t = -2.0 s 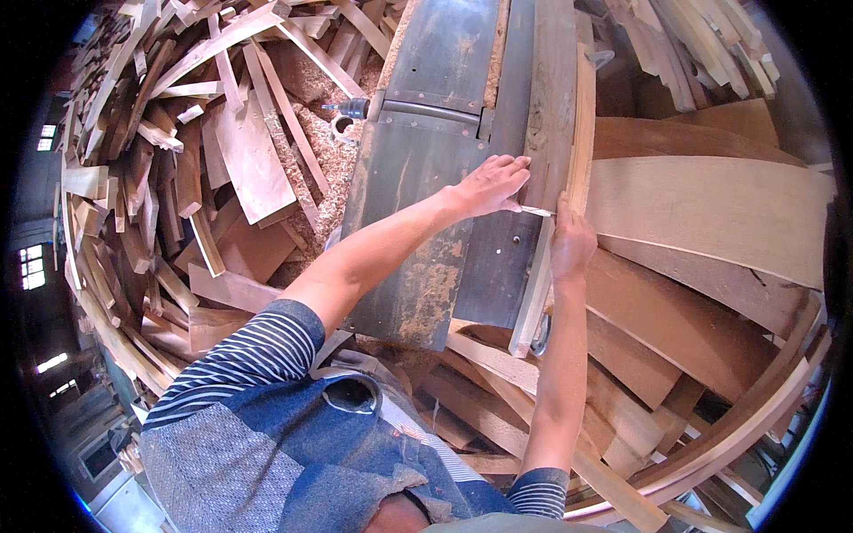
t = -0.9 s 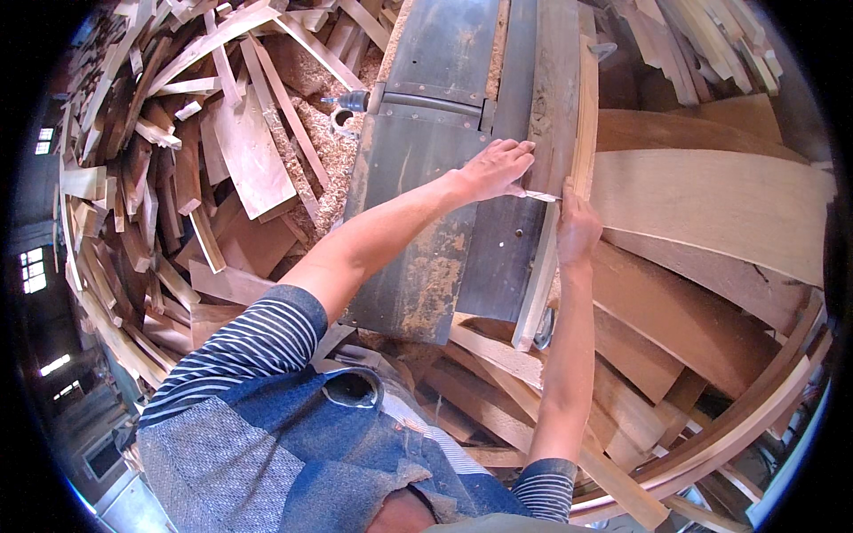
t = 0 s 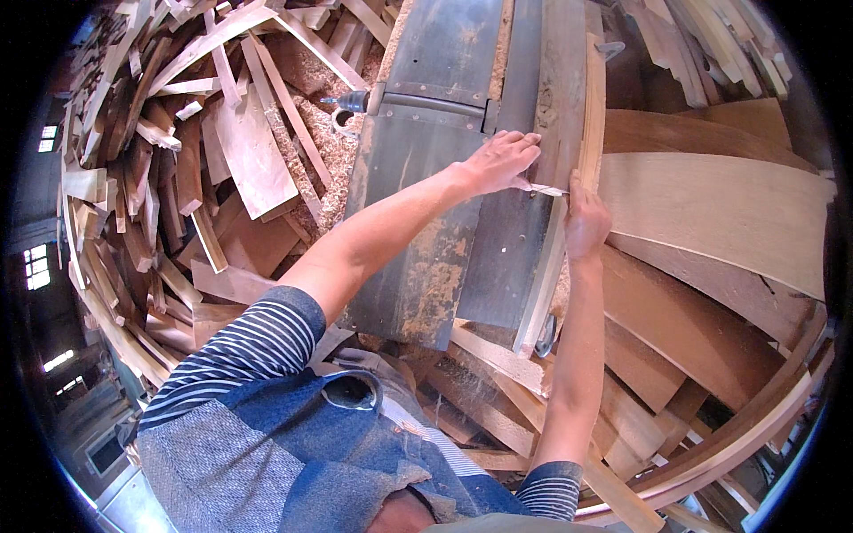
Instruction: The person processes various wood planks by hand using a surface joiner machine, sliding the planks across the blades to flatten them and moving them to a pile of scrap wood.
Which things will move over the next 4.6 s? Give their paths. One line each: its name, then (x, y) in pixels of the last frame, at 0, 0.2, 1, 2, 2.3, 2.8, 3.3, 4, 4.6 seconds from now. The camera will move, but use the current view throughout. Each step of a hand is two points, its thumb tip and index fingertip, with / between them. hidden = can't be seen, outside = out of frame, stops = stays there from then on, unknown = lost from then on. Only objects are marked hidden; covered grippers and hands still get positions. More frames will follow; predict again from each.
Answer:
thick curved plank with a knot: (561, 80) (563, 77) (559, 18) outside outside (448, 474) (471, 356) (500, 349) (521, 308)
left hand: (525, 184)/(534, 151) (526, 180)/(535, 149) (494, 98)/(504, 75) (284, 245)/(272, 226) (343, 160)/(313, 124) (490, 352)/(439, 276) (478, 364)/(471, 328) (503, 352)/(500, 329) (526, 288)/(518, 266)
right hand: (576, 200)/(575, 170) (577, 196)/(576, 167) (585, 113)/(583, 93) (575, 30)/(599, 22) outside unknown

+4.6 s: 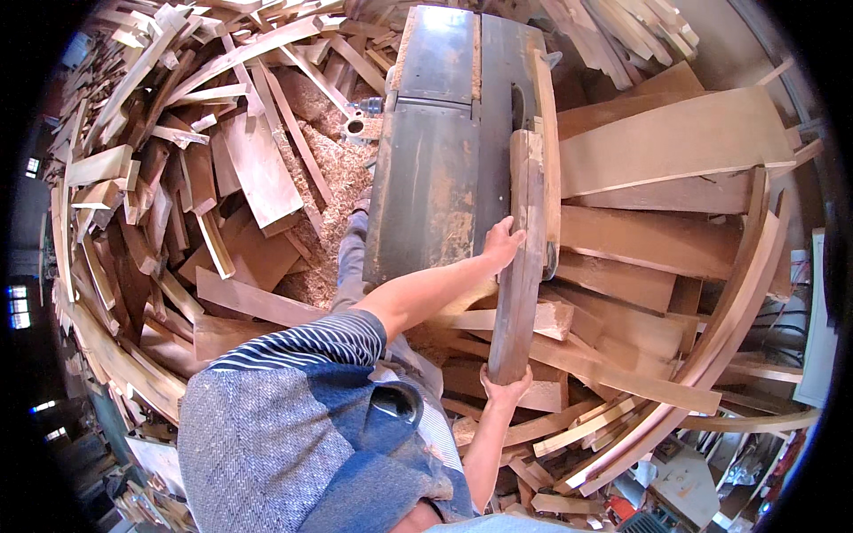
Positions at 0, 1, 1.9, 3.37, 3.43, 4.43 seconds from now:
thick curved plank with a knot: (521, 253) (528, 196) (525, 166) (524, 100) (525, 100) (527, 66)
left hand: (522, 232)/(512, 221) (510, 297)/(507, 270) (510, 281)/(514, 255) (413, 209)/(399, 184) (398, 213)/(378, 188) (396, 234)/(369, 212)
right hand: (529, 365)/(518, 357) (539, 296)/(528, 283) (530, 287)/(542, 265) (545, 192)/(547, 165) (544, 185)/(547, 159) (543, 133)/(544, 115)

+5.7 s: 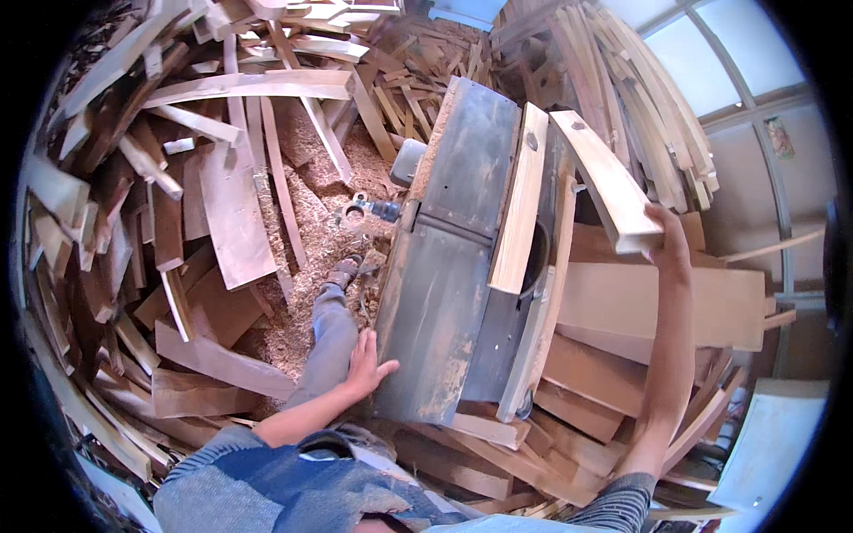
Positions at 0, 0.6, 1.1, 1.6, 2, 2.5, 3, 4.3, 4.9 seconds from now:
thick curved plank with a knot: (606, 176) (445, 448) (406, 415) (394, 355) (388, 356) (370, 363) (370, 362) (433, 454) (424, 417)
thin offcut slab with a knot: (521, 197) (521, 197) (521, 197) (521, 197) (521, 197) (520, 196) (514, 194) (156, 414) (116, 384)
left hand: (395, 364)/(369, 332) (437, 409)/(443, 399) (396, 390)/(400, 386) (354, 324)/(337, 314) (460, 176)/(445, 159) (533, 172)/(515, 152) (534, 169)/(514, 151) (112, 397)/(124, 375) (88, 352)/(90, 338)
right hand: (650, 203)/(640, 205) (485, 519)/(483, 499) (445, 492)/(434, 480) (431, 441)/(425, 430) (383, 420)/(423, 395) (367, 410)/(407, 387) (368, 412)/(408, 387) (457, 464)/(423, 454) (443, 430)/(420, 419)

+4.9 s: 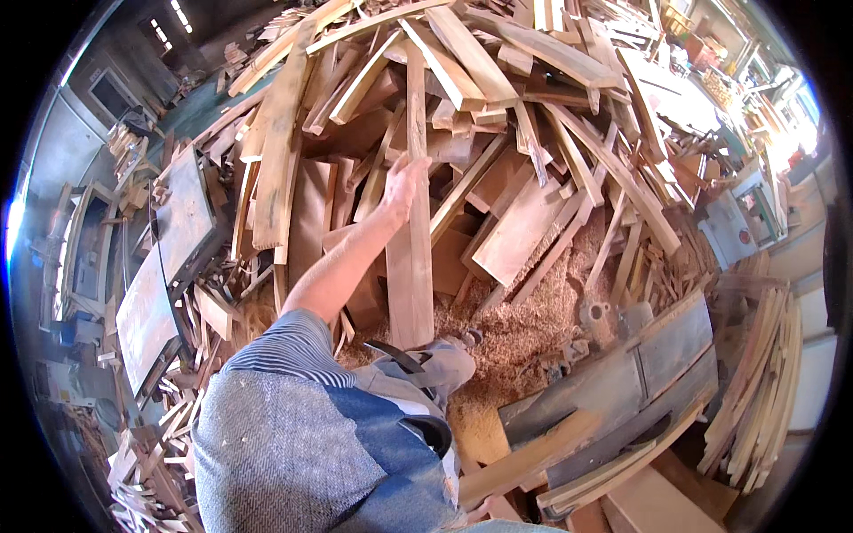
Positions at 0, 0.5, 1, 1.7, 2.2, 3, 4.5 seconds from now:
thick curved plank with a knot: (530, 456) (527, 467) (508, 468) (490, 472) (509, 456) (511, 459) (556, 418)
left hand: (426, 160)/(422, 156) (522, 93)/(520, 75) (542, 453)/(532, 466) (519, 447)/(508, 443) (531, 451)/(523, 445) (518, 461)/(515, 455) (565, 438)/(575, 412)
right hand: (536, 472)/(521, 455) (526, 494)/(511, 469) (493, 502)/(488, 482) outside (429, 517)/(426, 506) (429, 505)/(418, 490) (468, 455)/(501, 455)

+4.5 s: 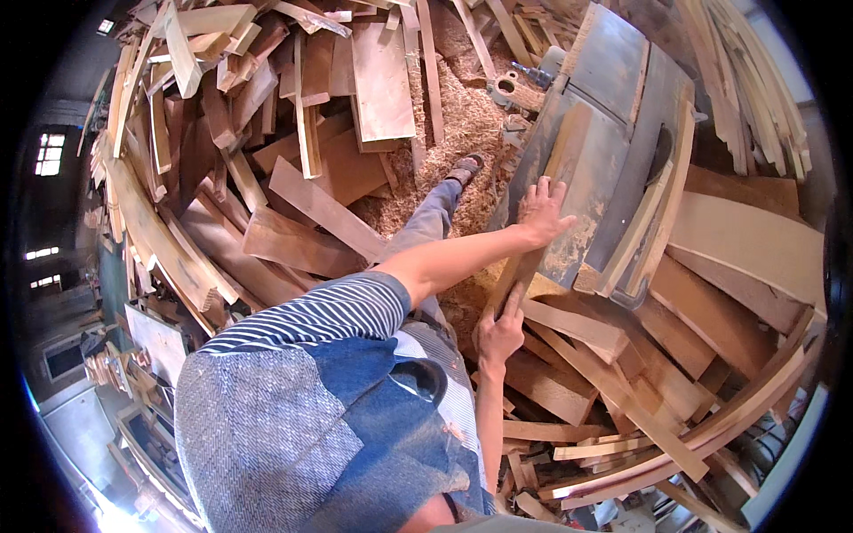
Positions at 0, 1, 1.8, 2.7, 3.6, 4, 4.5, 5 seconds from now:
thick curved plank with a knot: (544, 207) (557, 167) (585, 121) (601, 75) (618, 46) (627, 90) (565, 283) (543, 281)
left hand: (571, 219)/(559, 186) (570, 179)/(571, 152) (597, 134)/(597, 112) (451, 197)/(443, 179) (455, 183)/(448, 163) (495, 161)/(489, 150) (577, 213)/(596, 234) (540, 232)/(543, 243)
right hand: (494, 308)/(522, 283) (507, 274)/(536, 244) (544, 213)/(570, 186) (595, 106)/(611, 91) (616, 76)/(630, 62) (647, 129)/(647, 121) (547, 385)/(535, 360) (512, 365)/(539, 339)

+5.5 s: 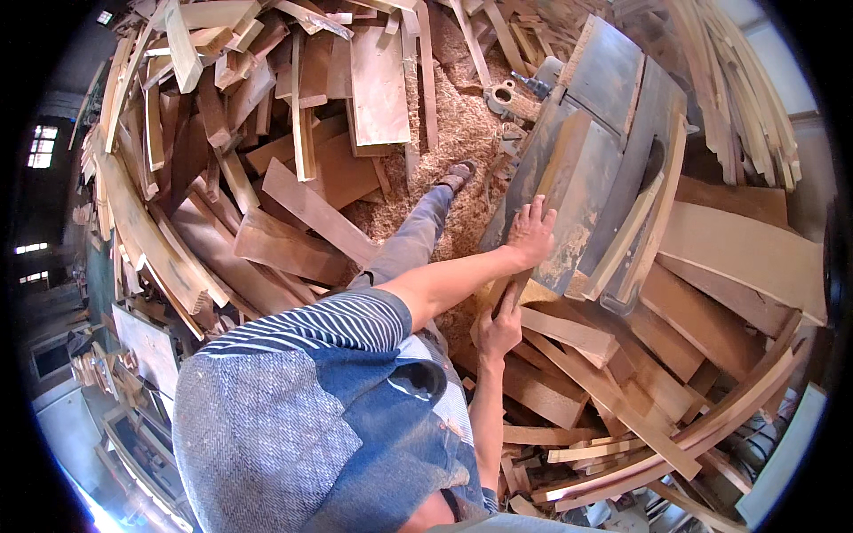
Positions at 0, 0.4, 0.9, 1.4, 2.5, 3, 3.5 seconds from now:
thick curved plank with a knot: (544, 211) (555, 177) (573, 134) (593, 92) (595, 80) (505, 210) (505, 222)
narrow wooden spacer strip: (626, 239) (626, 239) (626, 239) (626, 239) (626, 239) (630, 231) (623, 273)
left hand: (550, 237)/(550, 212) (558, 202)/(562, 179) (590, 144)/(585, 122) (449, 195)/(440, 180) (496, 145)/(491, 140) (509, 186)/(507, 193) (511, 223)/(499, 219)
right hand: (491, 304)/(516, 283) (506, 274)/(530, 250) (545, 204)/(564, 180) (584, 134)/(597, 116) (598, 105)/(612, 99) (594, 282)/(607, 289) (590, 325)/(593, 335)

